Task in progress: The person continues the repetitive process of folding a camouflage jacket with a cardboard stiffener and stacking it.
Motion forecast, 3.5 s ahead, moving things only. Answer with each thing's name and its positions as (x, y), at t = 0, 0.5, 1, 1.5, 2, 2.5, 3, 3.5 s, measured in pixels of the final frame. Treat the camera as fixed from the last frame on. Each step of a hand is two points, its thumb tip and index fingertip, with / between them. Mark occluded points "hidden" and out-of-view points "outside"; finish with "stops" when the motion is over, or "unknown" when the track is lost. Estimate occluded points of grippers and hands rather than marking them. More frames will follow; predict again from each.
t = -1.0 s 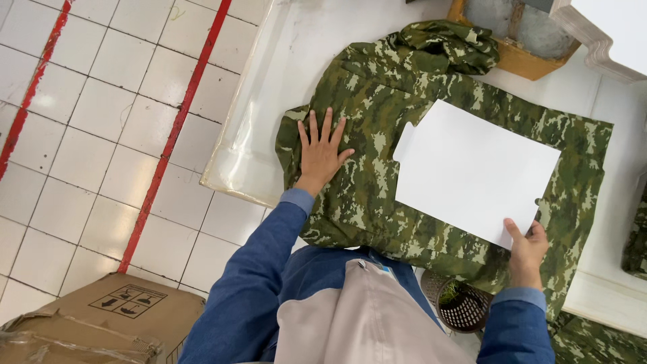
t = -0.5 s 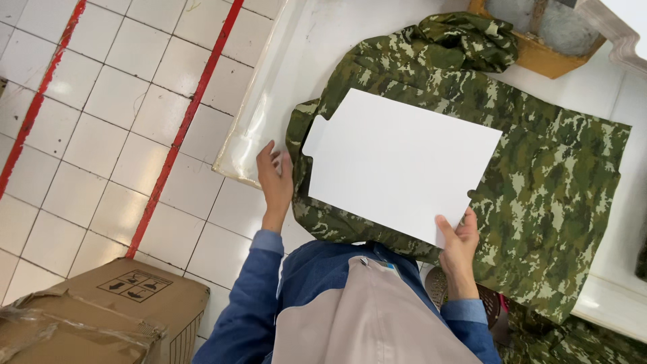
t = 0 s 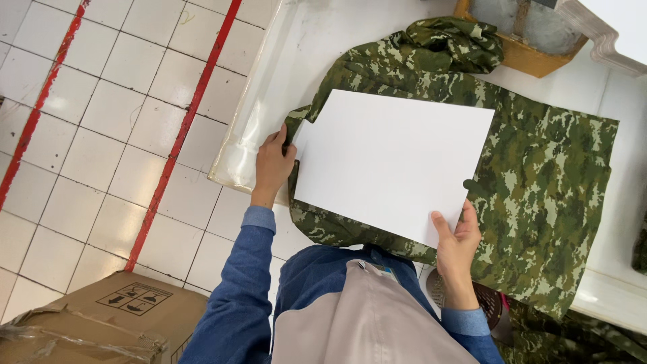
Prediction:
white cardboard stiffener: (392, 162) (390, 155) (375, 150) (379, 148) (386, 145) stops
green camouflage jacket: (470, 174) (475, 174) (464, 170) (464, 162) (470, 170) (474, 169) (473, 166) (479, 170)
left hand: (293, 151)/(285, 129) (290, 157)/(292, 130) (299, 149)/(276, 130) (293, 180)/(285, 185) (302, 180)/(278, 178) (371, 226)/(352, 219) (365, 154)/(357, 158) (394, 161)/(387, 135)
right hand: (436, 217)/(454, 199) (434, 211)/(454, 190) (405, 205)/(440, 187) (405, 203)/(412, 181) (405, 200)/(412, 178) (401, 197)/(391, 192) (407, 194)/(407, 189) (404, 187)/(417, 184)

